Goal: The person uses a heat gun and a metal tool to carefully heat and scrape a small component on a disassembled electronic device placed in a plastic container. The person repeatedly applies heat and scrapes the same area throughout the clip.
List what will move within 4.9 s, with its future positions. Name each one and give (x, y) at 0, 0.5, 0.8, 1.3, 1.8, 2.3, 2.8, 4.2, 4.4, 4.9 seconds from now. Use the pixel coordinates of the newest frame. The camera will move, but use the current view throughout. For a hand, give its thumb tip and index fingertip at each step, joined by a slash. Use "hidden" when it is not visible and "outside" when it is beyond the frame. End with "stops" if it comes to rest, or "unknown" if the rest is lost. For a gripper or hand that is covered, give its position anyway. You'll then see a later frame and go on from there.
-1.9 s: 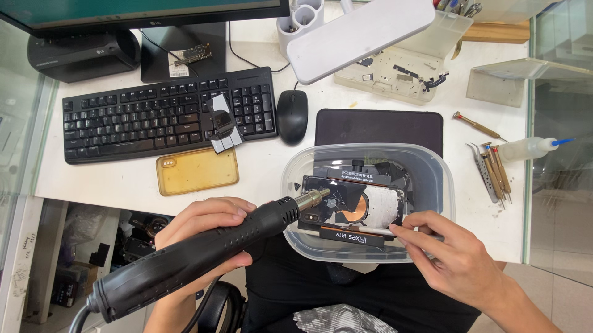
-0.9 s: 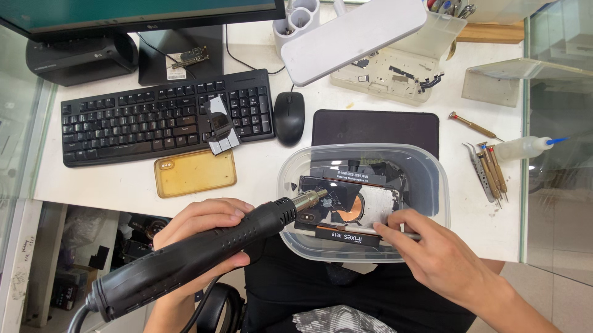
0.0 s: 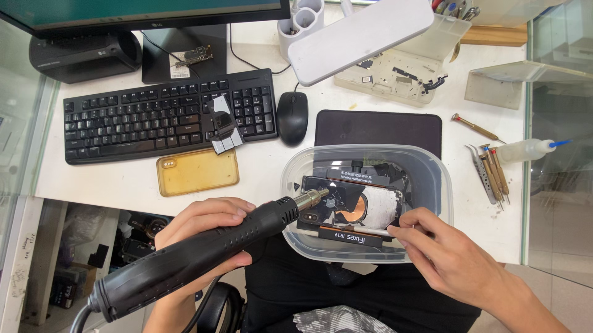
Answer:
black heat gun: (199, 254) (199, 256) (200, 255) (200, 254) (200, 253) (198, 253) (194, 253) (197, 248) (196, 252) (216, 254)
silver metal scraping knife: (386, 232) (382, 232) (377, 231) (375, 232) (369, 231) (366, 231) (362, 230) (376, 235) (399, 232) (408, 240)
clear plastic container: (368, 204) (368, 204) (368, 204) (368, 204) (362, 206) (361, 207) (357, 206) (355, 207) (372, 208) (386, 214)
cracked phone in repair clamp: (353, 206) (353, 206) (353, 206) (353, 206) (346, 206) (344, 207) (342, 208) (340, 207) (359, 212) (371, 218)
left hand: (256, 254)/(240, 218) (256, 255)/(239, 220) (257, 255)/(240, 220) (258, 255)/(241, 219) (256, 254)/(240, 218) (256, 254)/(238, 217) (252, 252)/(236, 216) (251, 252)/(234, 214) (251, 255)/(236, 216) (269, 264)/(256, 223)
right hand: (405, 251)/(390, 230) (402, 250)/(385, 230) (399, 250)/(380, 228) (390, 243)/(376, 226) (382, 245)/(373, 229) (380, 236)/(368, 229) (372, 240)/(363, 229) (404, 253)/(380, 229) (437, 252)/(410, 229) (442, 257)/(415, 235)

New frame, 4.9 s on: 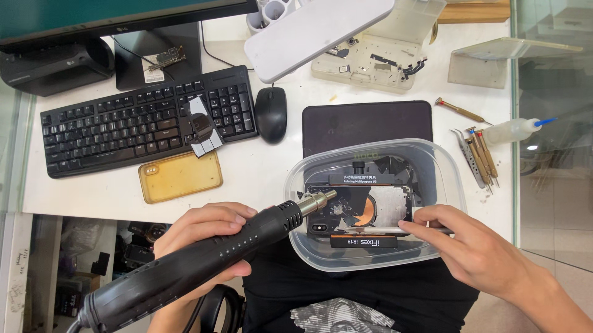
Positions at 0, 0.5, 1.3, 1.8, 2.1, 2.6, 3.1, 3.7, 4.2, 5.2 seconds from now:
silver metal scraping knife: (400, 229) (390, 228) (375, 264) (392, 220) (387, 221) (380, 222) (380, 224) (391, 220) (382, 222) (380, 225)
right hand: (435, 244)/(407, 224) (432, 242)/(399, 222) (376, 268)/(380, 236) (409, 233)/(400, 215) (410, 237)/(394, 216) (396, 237)/(387, 218) (402, 239)/(388, 221) (408, 232)/(397, 215) (393, 236)/(385, 218) (403, 240)/(385, 221)

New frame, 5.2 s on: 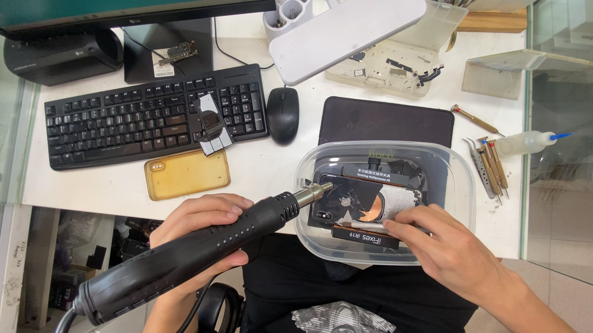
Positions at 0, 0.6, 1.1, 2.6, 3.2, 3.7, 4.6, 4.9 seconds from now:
silver metal scraping knife: (383, 227) (374, 228) (413, 243) (484, 237) (495, 271) (479, 244) (493, 227) (493, 225)
right hand: (405, 243)/(388, 223) (397, 244)/(379, 224) (431, 258)/(421, 236) (516, 273)/(500, 243) (519, 312)/(511, 283) (495, 275)/(491, 248) (495, 238)/(493, 195) (482, 232)/(488, 188)

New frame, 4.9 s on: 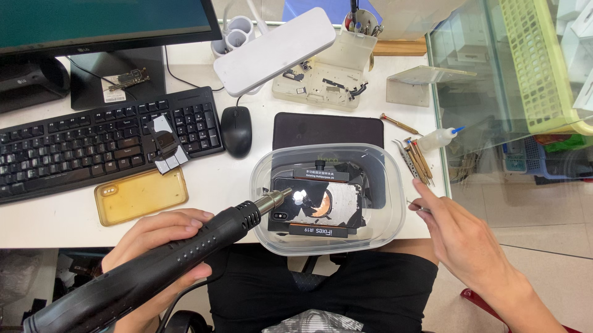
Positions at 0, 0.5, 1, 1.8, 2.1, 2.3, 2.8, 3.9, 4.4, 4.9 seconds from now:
silver metal scraping knife: (423, 209) (442, 216) (436, 214) (370, 209) (347, 232) (337, 227) (345, 230) (347, 225) (357, 220) (358, 225)
right hand: (417, 217)/(414, 179) (413, 217)/(411, 204) (417, 225)/(423, 164) (382, 231)/(365, 204) (352, 244)/(345, 227) (347, 237)/(340, 224) (357, 242)/(349, 226) (356, 236)/(349, 222) (370, 232)/(362, 218) (369, 237)/(361, 221)

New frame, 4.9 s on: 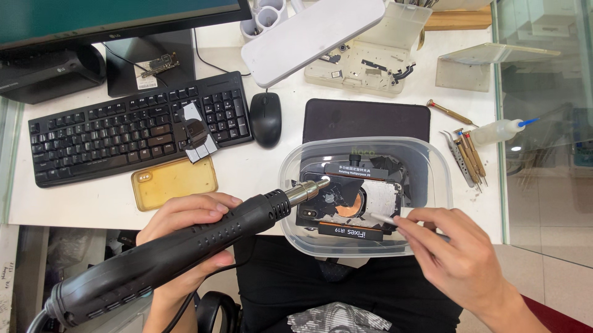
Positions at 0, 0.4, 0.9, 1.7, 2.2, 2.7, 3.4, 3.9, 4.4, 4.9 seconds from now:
silver metal scraping knife: (396, 221) (387, 222) (370, 223) (378, 219) (370, 221) (379, 219) (378, 226) (376, 226) (375, 225) (369, 222)
right hand: (408, 236)/(400, 218) (398, 235)/(389, 219) (379, 235)/(375, 219) (388, 233)/(381, 217) (379, 235)/(373, 220) (390, 235)/(383, 219) (389, 237)/(382, 221) (385, 238)/(378, 223) (386, 238)/(378, 222) (380, 232)/(374, 219)

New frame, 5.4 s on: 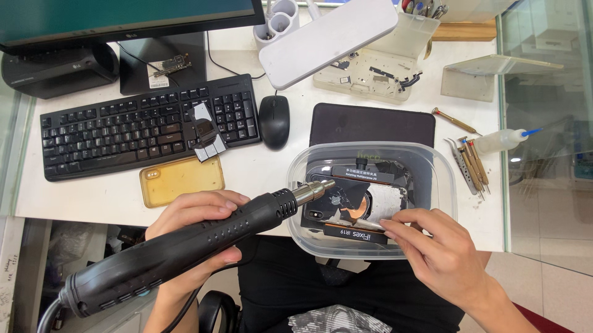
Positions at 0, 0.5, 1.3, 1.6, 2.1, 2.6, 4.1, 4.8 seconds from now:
black heat gun: (189, 244) (185, 242) (179, 241) (184, 242) (177, 239) (180, 240) hidden (191, 243)
silver metal scraping knife: (382, 227) (373, 230) (453, 297) (417, 271) (351, 219) (443, 221) (371, 231) (371, 227)
left hand: (245, 252)/(229, 210) (241, 251)/(226, 209) (234, 250)/(217, 207) (239, 248)/(223, 206) (233, 248)/(216, 203) (235, 248)/(218, 204) unknown
right hand: (393, 237)/(386, 221) (373, 238)/(370, 216) (425, 260)/(429, 247) (403, 259)/(403, 238) (345, 225)/(353, 210) (421, 229)/(427, 218) (377, 244)/(374, 228) (379, 240)/(376, 221)

